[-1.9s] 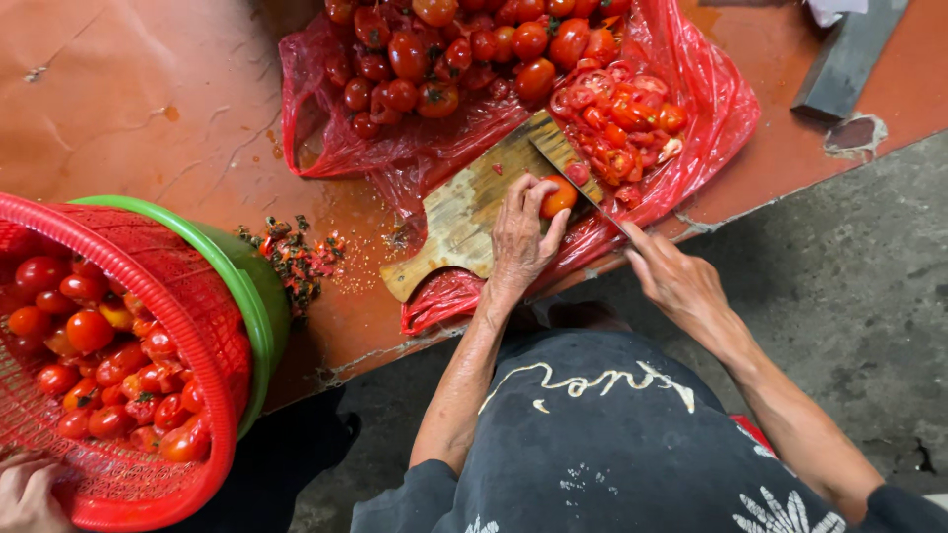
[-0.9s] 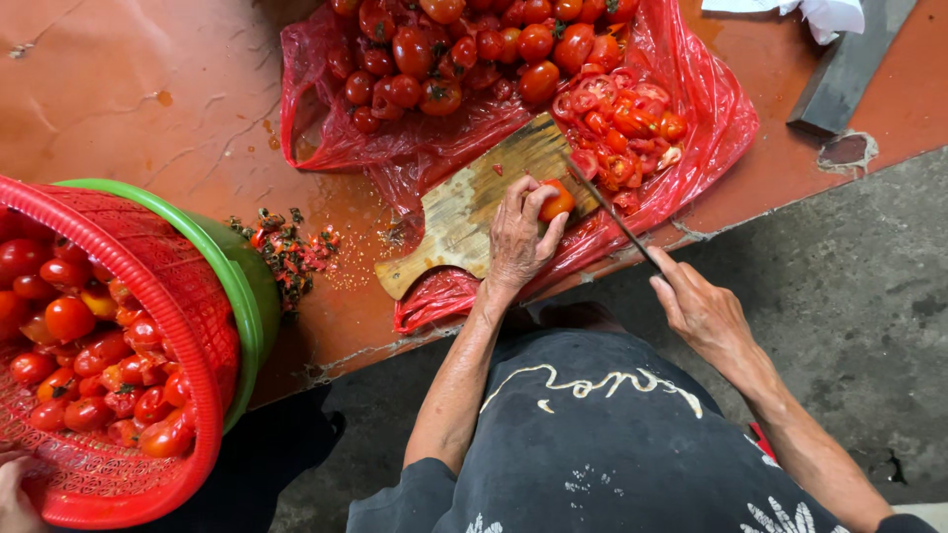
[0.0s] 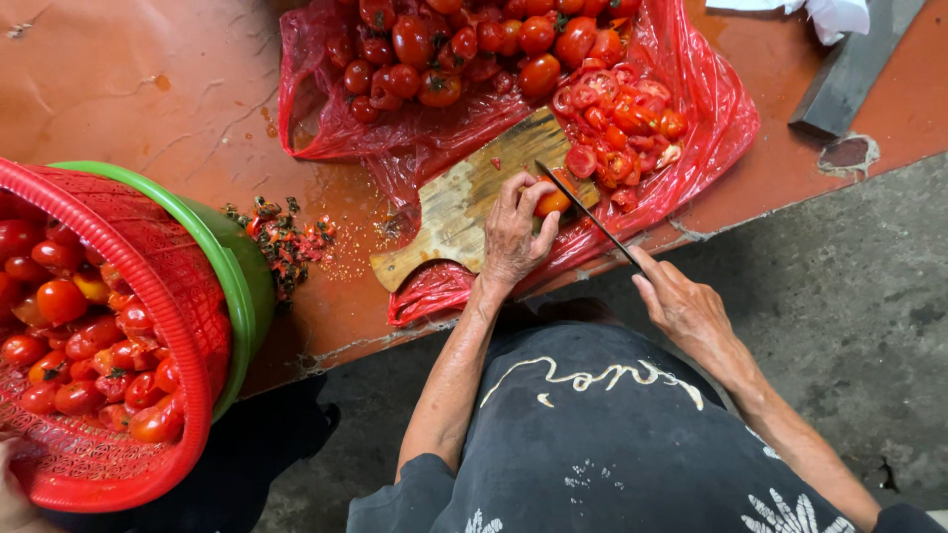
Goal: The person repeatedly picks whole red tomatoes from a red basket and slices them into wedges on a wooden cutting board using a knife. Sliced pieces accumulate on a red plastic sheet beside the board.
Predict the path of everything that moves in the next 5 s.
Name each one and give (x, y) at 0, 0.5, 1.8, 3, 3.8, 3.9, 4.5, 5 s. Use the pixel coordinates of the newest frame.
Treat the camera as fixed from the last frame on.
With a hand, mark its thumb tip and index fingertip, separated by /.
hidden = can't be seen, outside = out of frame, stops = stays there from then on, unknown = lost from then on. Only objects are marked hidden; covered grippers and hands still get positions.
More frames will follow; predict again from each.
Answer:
long kitchen knife: (598, 224) (621, 228) (584, 201) (614, 230) (577, 201) (595, 221) (615, 225) (607, 222)
right hand: (637, 285)/(634, 247) (664, 295)/(661, 255) (621, 258)/(615, 223) (658, 288)/(649, 249) (614, 256)/(606, 219) (633, 275)/(624, 237) (662, 293)/(656, 252) (654, 288)/(647, 247)

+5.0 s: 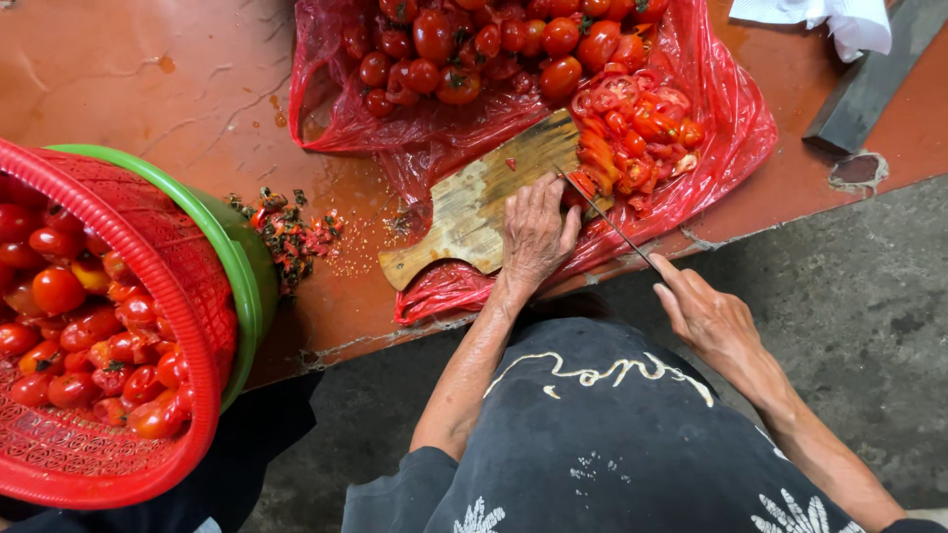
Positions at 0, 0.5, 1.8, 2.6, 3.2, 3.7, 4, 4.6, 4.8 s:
long kitchen knife: (613, 227) (611, 227) (627, 153) (627, 213) (608, 229) (606, 234) (598, 213) (614, 239) (602, 228)
red tomato: (560, 78) (560, 78) (560, 78) (552, 145) (563, 198) stops
left hand: (575, 210)/(560, 180) (572, 209)/(557, 183) (594, 149)/(581, 120) (559, 168)/(545, 128) (554, 222)/(544, 187) (558, 218)/(552, 194) (571, 224)/(557, 193) (560, 218)/(558, 184) (562, 219)/(559, 189)
right hand: (657, 294)/(653, 253) (652, 292)/(646, 249) (655, 221)/(659, 183) (649, 272)/(653, 235) (642, 297)/(642, 258) (636, 293)/(634, 254) (629, 272)/(628, 232) (654, 308)/(652, 267) (637, 289)/(632, 248)

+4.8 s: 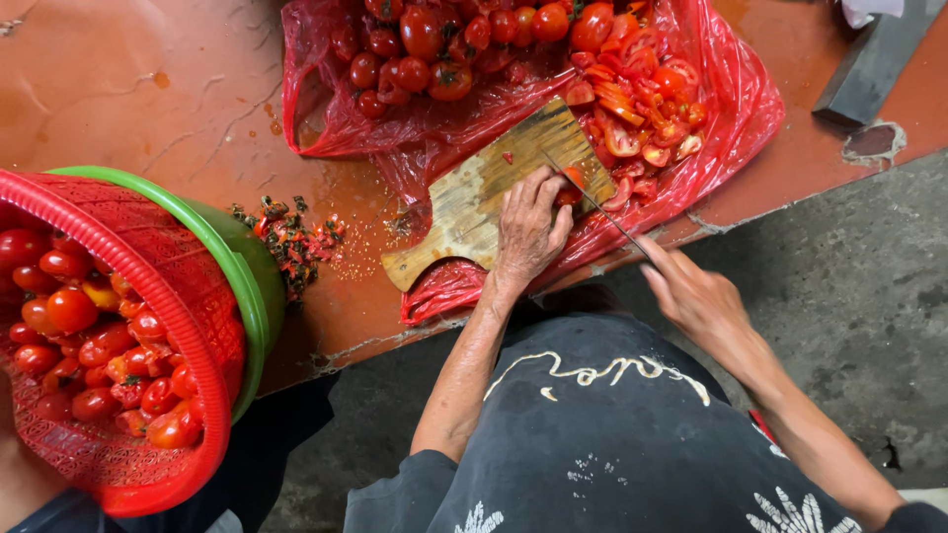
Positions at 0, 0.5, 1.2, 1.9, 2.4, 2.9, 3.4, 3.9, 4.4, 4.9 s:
long kitchen knife: (607, 216) (647, 201) (646, 217) (614, 215) (626, 227) (629, 232) (616, 218) (595, 184) (586, 181) (610, 203)
red tomato: (551, 22) (551, 22) (551, 22) (551, 22) (551, 22) (551, 22) (551, 22) (551, 22) (551, 22) (550, 55)
left hand: (566, 210)/(561, 179) (568, 207)/(568, 180) (572, 203)/(571, 178) (572, 203)/(567, 177) (575, 201)/(564, 173) (577, 199)/(567, 175) (564, 198)/(559, 169) (572, 194)/(563, 171) (570, 198)/(559, 179) (544, 83)/(545, 45)
right hand: (646, 277)/(639, 235) (682, 271)/(682, 233) (683, 281)/(680, 241) (657, 274)/(649, 236) (674, 293)/(668, 254) (669, 282)/(660, 244) (657, 279)/(652, 240) (627, 243)/(622, 207) (615, 237)/(610, 204) (653, 264)/(649, 228)

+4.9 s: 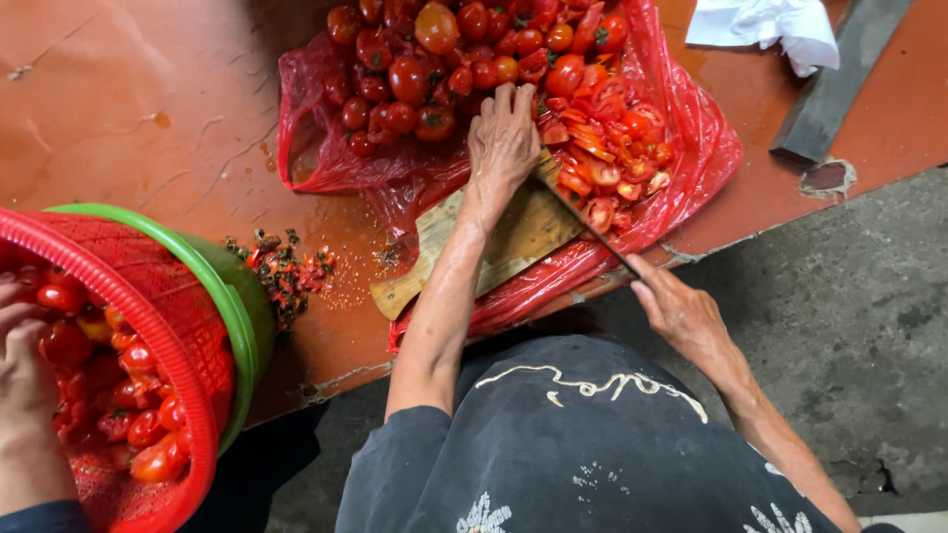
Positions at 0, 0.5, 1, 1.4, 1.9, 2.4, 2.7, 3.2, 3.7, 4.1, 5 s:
long kitchen knife: (592, 232) (596, 212) (587, 221) (585, 239) (563, 206) (590, 199) (605, 202) (588, 211) (561, 216) (539, 247) (578, 230)
red tomato: (524, 104) (549, 197) (548, 216) (549, 210) (548, 215) (544, 224) (518, 208) (469, 179) (485, 210) stops
left hand: (527, 121)/(526, 87) (552, 203)/(543, 175) (551, 218)/(537, 194) (547, 220)/(534, 195) (540, 222)/(534, 198) (541, 224)/(527, 204) (547, 196)/(541, 186) (486, 195)/(482, 195) (485, 217)/(481, 215) (477, 223)/(475, 222) (425, 238)/(421, 225)
right hand: (635, 291)/(630, 255) (623, 264)/(615, 231) (616, 279)/(617, 243) (622, 303)/(620, 265) (595, 262)/(591, 227) (620, 257)/(621, 221) (634, 269)/(637, 234) (617, 270)/(618, 236) (598, 270)/(595, 233) (588, 287)/(573, 252) (619, 285)/(613, 250)

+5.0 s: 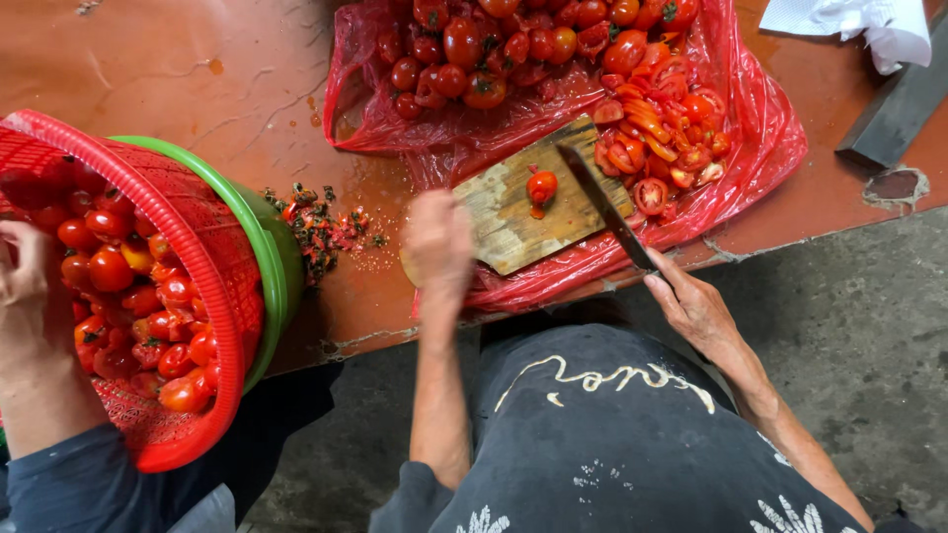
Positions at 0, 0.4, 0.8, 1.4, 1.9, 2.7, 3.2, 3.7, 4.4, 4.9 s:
long kitchen knife: (613, 221) (641, 224) (605, 195) (629, 233) (616, 232) (623, 225) (622, 240) (624, 201) (631, 215) (630, 221)
red tomato: (542, 187) (598, 199) (607, 193) (618, 186) (613, 186) (609, 190) (601, 179) (605, 189) (613, 179) hidden
small red tomato: (594, 40) (594, 40) (594, 40) (594, 40) (594, 40) (594, 40) (594, 40) (594, 40) (594, 40) (602, 11)
left hand: (457, 212)/(454, 199) (597, 206)/(595, 178) (592, 208)/(590, 184) (572, 211)/(571, 189) (573, 213)/(570, 189) (584, 208)/(585, 187) (581, 215)/(582, 196) (585, 209)/(585, 195) (577, 197)/(571, 194) (599, 42)/(603, 17)
right hand: (649, 281)/(647, 245) (672, 294)/(673, 258) (639, 260)/(639, 223) (661, 301)/(662, 260) (651, 291)/(648, 254) (650, 283)/(650, 244) (655, 305)/(654, 264) (649, 269)/(654, 230) (664, 289)/(668, 247) (652, 282)/(658, 243)

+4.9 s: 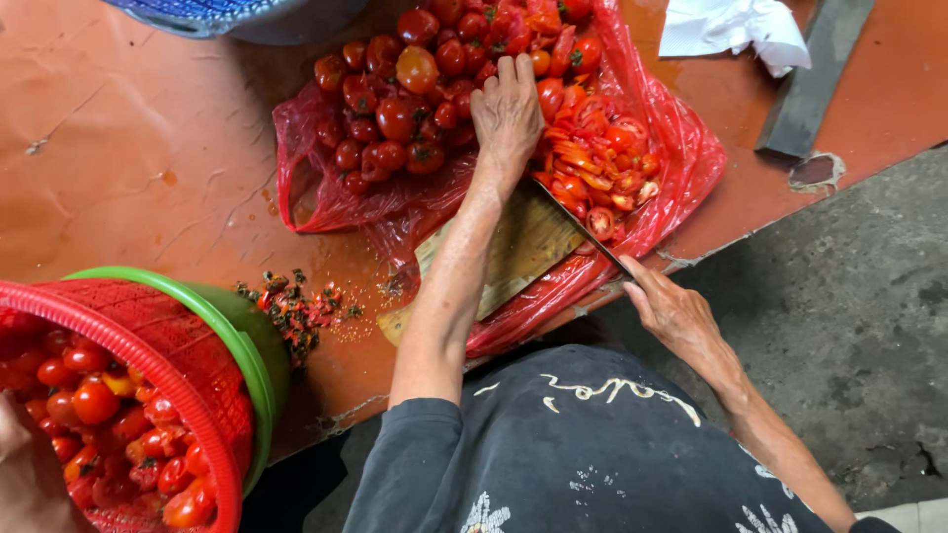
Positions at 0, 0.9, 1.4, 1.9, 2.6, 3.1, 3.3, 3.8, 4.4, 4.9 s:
long kitchen knife: (592, 238) (592, 227) (595, 247) (594, 248) (580, 247) (558, 223) (571, 243) (553, 233) (556, 239) (565, 243)
small red tomato: (517, 65) (541, 218) (546, 217) (541, 223) (537, 230) (535, 227) (536, 231) (534, 234) hidden hidden
left hand: (526, 83)/(524, 61) (545, 238)/(524, 210) (546, 233)/(541, 212) (545, 234)/(533, 214) (539, 239)/(527, 222) (537, 238)/(528, 224) (535, 238)/(531, 230) (533, 240)/(529, 232) (526, 235)/(524, 229) (532, 238)/(526, 224)
right hand: (626, 291)/(623, 254) (628, 276)/(623, 243) (636, 295)/(626, 260) (643, 306)/(633, 268) (635, 305)/(625, 266) (597, 268)/(589, 233) (620, 295)/(610, 257) (594, 278)/(584, 244) (603, 280)/(591, 248) (612, 294)/(601, 259)

